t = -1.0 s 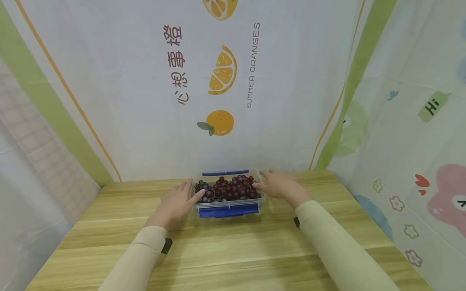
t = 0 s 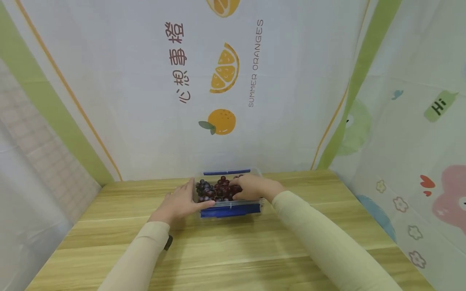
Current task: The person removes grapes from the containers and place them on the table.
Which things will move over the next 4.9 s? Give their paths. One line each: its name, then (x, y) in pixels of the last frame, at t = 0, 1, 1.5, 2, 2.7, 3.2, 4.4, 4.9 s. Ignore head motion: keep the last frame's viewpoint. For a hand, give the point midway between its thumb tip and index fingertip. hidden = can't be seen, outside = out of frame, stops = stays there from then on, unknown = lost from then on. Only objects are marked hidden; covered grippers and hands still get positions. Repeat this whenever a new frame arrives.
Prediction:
dark purple grape bunch: (225, 192) (224, 193) (222, 191) (221, 184) (224, 177) (227, 169) (272, 159) (282, 175)
right hand: (226, 192) (224, 193) (223, 191) (219, 182) (222, 172) (227, 164) (274, 150) (283, 166)

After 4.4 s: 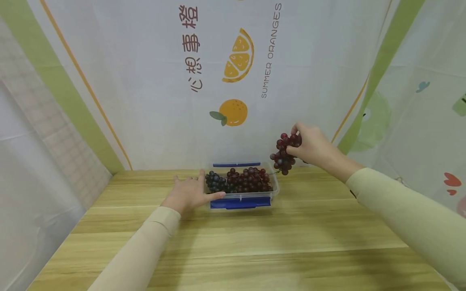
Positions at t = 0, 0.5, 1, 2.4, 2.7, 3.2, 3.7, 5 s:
dark purple grape bunch: (285, 153) (294, 170) (296, 180) (292, 183) (291, 183) (291, 182) (289, 182) (295, 197)
right hand: (287, 143) (296, 161) (297, 172) (292, 175) (294, 179) (294, 170) (288, 180) (289, 174)

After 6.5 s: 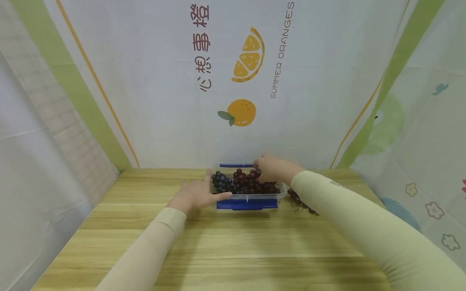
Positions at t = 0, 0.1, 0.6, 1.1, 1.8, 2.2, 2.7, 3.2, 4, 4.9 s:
red grape bunch: (264, 183) (264, 183) (264, 186) (264, 187) (265, 186) (267, 182) (267, 175) (267, 168) (300, 153) (348, 157)
right hand: (253, 174) (252, 176) (248, 180) (251, 179) (253, 179) (255, 173) (258, 162) (264, 152) (300, 134) (349, 137)

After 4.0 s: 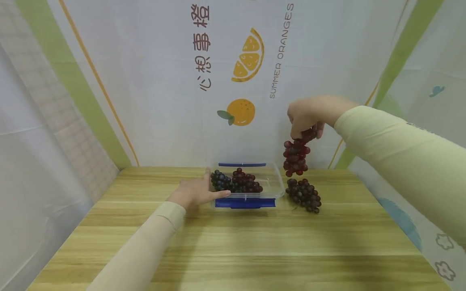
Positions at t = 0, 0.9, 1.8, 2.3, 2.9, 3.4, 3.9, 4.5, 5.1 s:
red grape bunch: (298, 153) (345, 157) (363, 173) (356, 181) (350, 187) (344, 188) (340, 187) (335, 185) (333, 185)
right hand: (298, 134) (346, 137) (366, 156) (359, 166) (352, 174) (349, 178) (341, 176) (329, 175) (331, 181)

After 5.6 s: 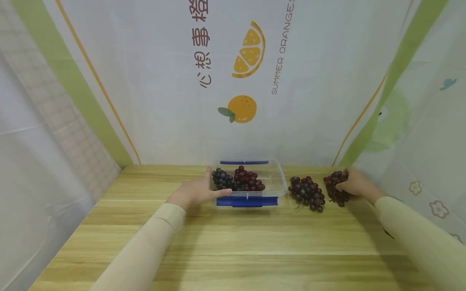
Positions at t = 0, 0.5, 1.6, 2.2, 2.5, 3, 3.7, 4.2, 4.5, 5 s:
red grape bunch: (338, 188) (340, 192) (343, 190) (346, 190) stops
right hand: (338, 181) (343, 184) (337, 184) (341, 184) (338, 181) (322, 161) (268, 164) (244, 181) stops

